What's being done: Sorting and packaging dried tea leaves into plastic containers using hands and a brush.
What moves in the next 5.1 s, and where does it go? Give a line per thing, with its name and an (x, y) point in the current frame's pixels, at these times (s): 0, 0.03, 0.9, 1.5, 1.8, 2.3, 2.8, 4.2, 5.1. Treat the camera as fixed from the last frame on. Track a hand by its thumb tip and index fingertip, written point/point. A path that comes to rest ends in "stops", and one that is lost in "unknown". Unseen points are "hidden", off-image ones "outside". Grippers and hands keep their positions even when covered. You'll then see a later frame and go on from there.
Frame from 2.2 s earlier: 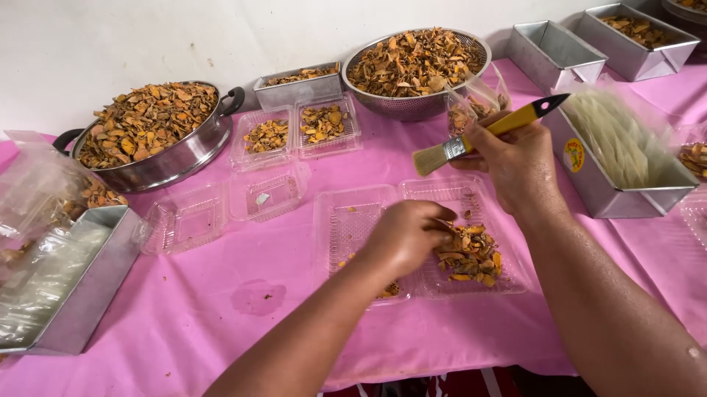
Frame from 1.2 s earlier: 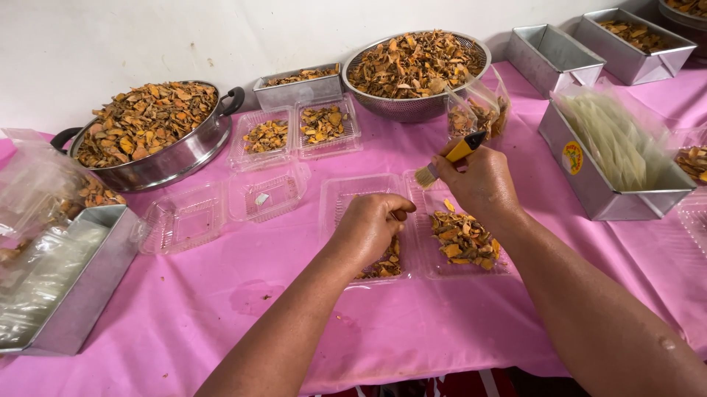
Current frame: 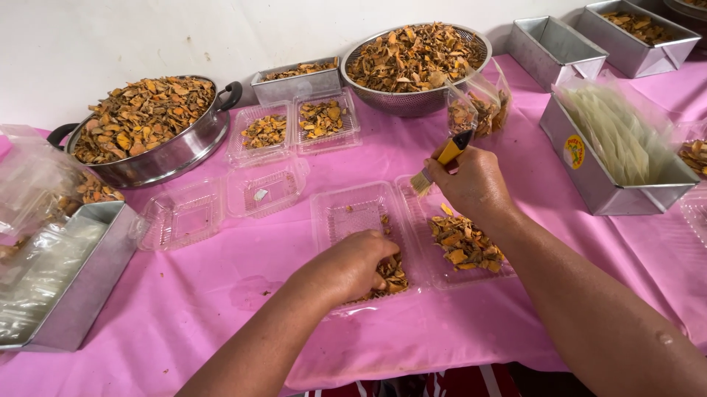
yellow-handled paintbrush: (443, 161) (443, 161) (451, 151) (422, 180) (424, 179) (416, 189) (429, 175) (417, 185) (491, 127)
pinch of dried orange tea pieces: hidden hidden (380, 250) (359, 233) (353, 233) (359, 233) (356, 229) hidden (453, 224)
left hand: (384, 284)/(390, 256) (388, 286)/(392, 260) (378, 258)/(383, 248) (361, 237)/(361, 227) (356, 237)/(354, 227) (357, 232)/(356, 223) (354, 232)/(353, 223) (361, 223)/(356, 210) (438, 229)/(451, 233)
right hand: (433, 169)/(434, 161) (433, 169)/(434, 161) (431, 156)/(433, 148) (399, 181)/(401, 182) (399, 179)/(399, 179) (399, 190)/(400, 190) (410, 171)/(410, 178) (399, 186)/(400, 184) (466, 114)/(471, 120)

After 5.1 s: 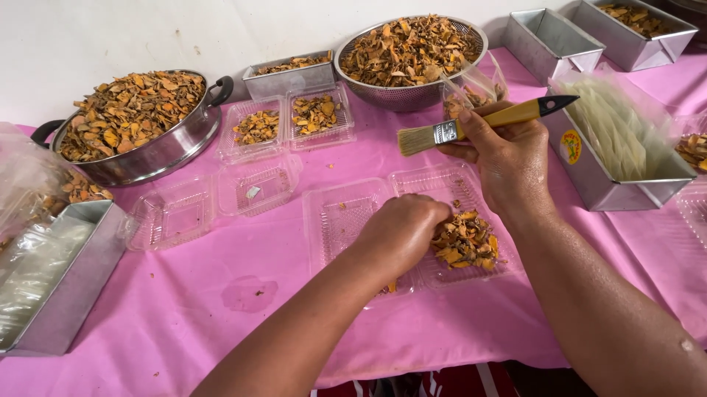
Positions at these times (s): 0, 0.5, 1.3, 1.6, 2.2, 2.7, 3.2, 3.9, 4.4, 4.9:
yellow-handled paintbrush: (486, 122) (476, 130) (424, 170) (434, 161) (411, 197) (413, 191) (497, 117) (410, 182) (404, 188) (405, 188)
pinch of dried orange tea pieces: hidden hidden (382, 292) (385, 294) (349, 260) (352, 253) (429, 220) hidden hidden hidden
left hand: (432, 227)/(446, 231) (384, 285)/(389, 251) (385, 303)/(396, 290) (387, 297)/(393, 295) (356, 246)/(357, 248) (355, 238)/(358, 240) (432, 229)/(437, 220) (369, 232)/(378, 235) (358, 255)/(366, 247) (348, 301)/(384, 282)
right hand: (460, 109)/(466, 115) (451, 117)/(457, 122) (403, 173)/(405, 168) (408, 164)/(412, 159) (397, 199)/(395, 200) (399, 190)/(395, 192) (475, 106)/(483, 112) (382, 194)/(383, 182) (388, 193)/(390, 184) (386, 191)/(393, 194)

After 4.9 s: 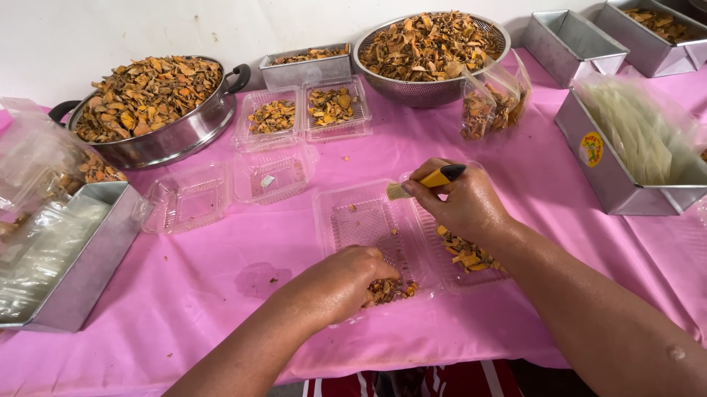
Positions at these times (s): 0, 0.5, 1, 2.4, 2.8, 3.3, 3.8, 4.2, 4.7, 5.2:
yellow-handled paintbrush: (426, 182) (431, 179) (421, 191) (438, 176) (432, 194) (500, 129) (466, 148) (428, 178) (425, 182) (423, 183)
pinch of dried orange tea pieces: hidden (378, 286) (353, 231) (370, 231) (366, 226) (461, 212) hidden hidden hidden hidden
left hand: (363, 292)/(399, 275) (341, 289)/(359, 299) (356, 221)/(352, 209) (366, 220)/(361, 209) (366, 217)/(361, 205) (458, 211)/(471, 204) (427, 218)/(430, 212) (384, 246)/(386, 242) (381, 255)/(387, 248) (349, 276)/(355, 271)
right hand: (407, 184)/(414, 187) (410, 181)/(415, 185) (405, 189)/(405, 192) (416, 174)/(420, 177) (419, 193)/(421, 192) (481, 123)/(484, 125) (448, 149)/(452, 144) (412, 183)/(413, 177) (413, 190)/(412, 184) (410, 193)/(411, 184)

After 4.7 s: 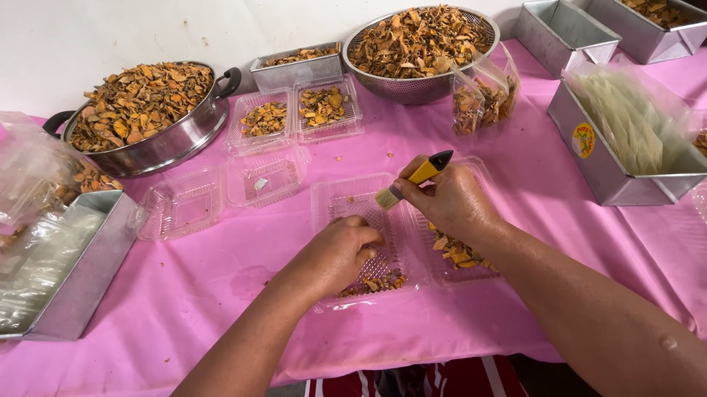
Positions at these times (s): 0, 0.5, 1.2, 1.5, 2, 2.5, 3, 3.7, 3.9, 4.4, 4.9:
left hand: (373, 255)/(380, 247) (342, 276)/(348, 271) (374, 272)/(382, 268) (377, 285)/(399, 274) (364, 284)/(384, 286) (345, 286)/(371, 279) (379, 283)/(401, 272) (354, 286)/(377, 290) (343, 284)/(374, 281) (351, 275)/(390, 271) (331, 276)/(361, 283)

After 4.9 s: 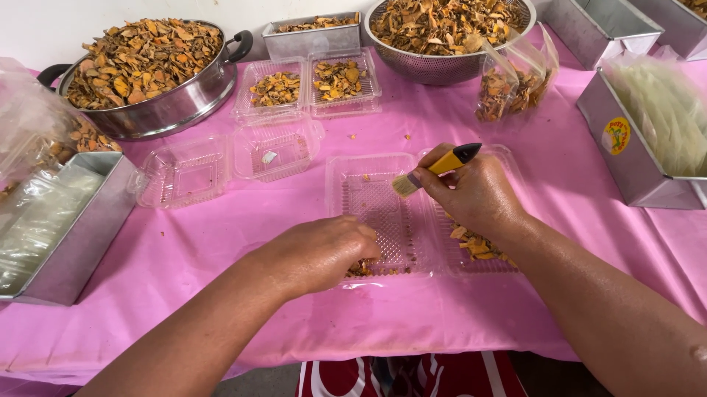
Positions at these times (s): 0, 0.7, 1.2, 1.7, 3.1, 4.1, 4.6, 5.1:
yellow-handled paintbrush: (436, 168) (435, 168) (436, 167) (439, 165) (458, 148) (514, 112) (478, 132) (446, 156)
pinch of dried orange tea pieces: hidden hidden hidden (369, 273) (369, 200) (453, 212) hidden hidden
left hand: (343, 258)/(374, 268) (353, 277)/(373, 277) (354, 279)/(364, 280) (353, 276)/(352, 282) (365, 200)/(363, 194) (453, 215)/(451, 197) (459, 219)/(478, 226) (360, 263)/(370, 239)
right hand: (423, 174)/(423, 165) (422, 175)/(423, 167) (422, 173)/(423, 167) (425, 171)/(426, 163) (440, 142)/(441, 145) (495, 101)/(502, 102) (459, 132)/(462, 127) (429, 164)/(430, 159)

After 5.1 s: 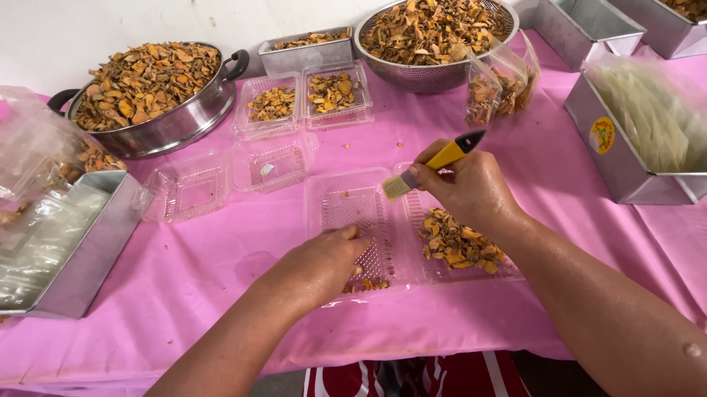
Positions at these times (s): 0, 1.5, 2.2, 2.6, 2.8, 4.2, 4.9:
yellow-handled paintbrush: (433, 163) (408, 196) stops
left hand: (354, 270)/(364, 246) (357, 278)/(385, 294) (334, 278)/(335, 293) (349, 271)/(357, 279) (349, 268)/(359, 278) (348, 278)/(359, 295) (332, 283)/(328, 295)
right hand: (417, 172)/(418, 166) (396, 200)/(395, 193) (396, 204)/(397, 197) stops

